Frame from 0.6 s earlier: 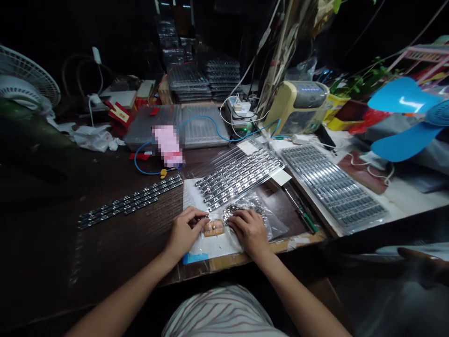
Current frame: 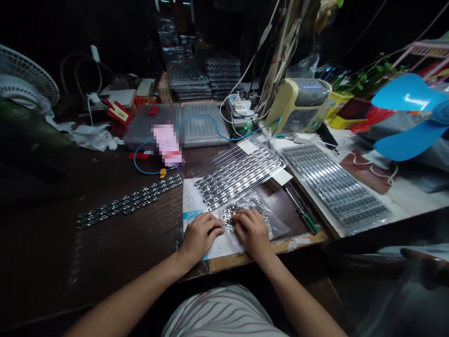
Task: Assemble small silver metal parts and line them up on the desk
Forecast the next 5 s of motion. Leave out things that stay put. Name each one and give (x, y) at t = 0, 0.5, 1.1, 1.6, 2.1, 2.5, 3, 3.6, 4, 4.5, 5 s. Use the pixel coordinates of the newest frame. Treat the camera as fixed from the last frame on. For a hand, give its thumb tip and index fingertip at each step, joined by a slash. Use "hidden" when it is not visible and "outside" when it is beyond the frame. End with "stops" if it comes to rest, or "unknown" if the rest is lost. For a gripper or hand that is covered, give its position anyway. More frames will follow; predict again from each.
small silver metal part: (222, 226) (206, 211) (157, 193) hidden hidden hidden hidden hidden hidden hidden hidden
small silver metal part: hidden hidden hidden (197, 181) (202, 219) (214, 226) (213, 224) (209, 222) (208, 220) (221, 223) (223, 226)
left hand: (222, 227)/(224, 224) (205, 209)/(207, 206) (160, 195)/(161, 194) (196, 179)/(197, 180) (204, 221)/(208, 217) (215, 228)/(216, 225) (209, 222)/(212, 221) (208, 220)/(210, 219) (208, 220)/(210, 219) (219, 223)/(221, 220) (223, 229)/(225, 227)
right hand: (236, 219)/(232, 219) (223, 224)/(223, 226) (214, 226)/(212, 222) (234, 221)/(231, 220) (239, 218)/(232, 214) (238, 218)/(231, 214) (220, 224)/(221, 225) (211, 226)/(210, 224) (231, 223)/(229, 216) (235, 218)/(233, 218) (237, 217)/(232, 213)

